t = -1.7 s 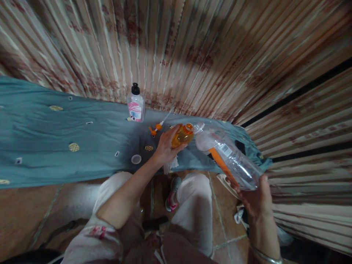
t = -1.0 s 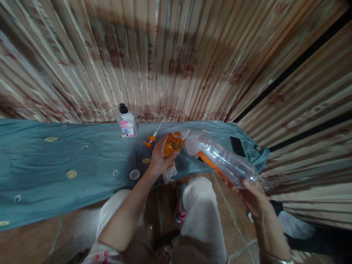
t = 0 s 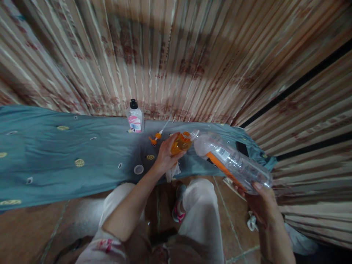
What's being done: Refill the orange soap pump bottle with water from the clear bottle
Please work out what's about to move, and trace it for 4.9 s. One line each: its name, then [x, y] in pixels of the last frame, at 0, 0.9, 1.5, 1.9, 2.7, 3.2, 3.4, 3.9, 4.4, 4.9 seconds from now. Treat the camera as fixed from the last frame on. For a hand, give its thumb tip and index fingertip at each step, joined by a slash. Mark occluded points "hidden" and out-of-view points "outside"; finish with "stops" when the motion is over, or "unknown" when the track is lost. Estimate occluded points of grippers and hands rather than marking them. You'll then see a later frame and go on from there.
large clear plastic bottle with orange label: [233, 162] [236, 162] [238, 162] stops
right hand: [249, 180]/[246, 166] [256, 181]/[249, 169] [257, 182]/[254, 175] [258, 183]/[254, 172] [259, 185]/[259, 175] [259, 185]/[257, 177] stops

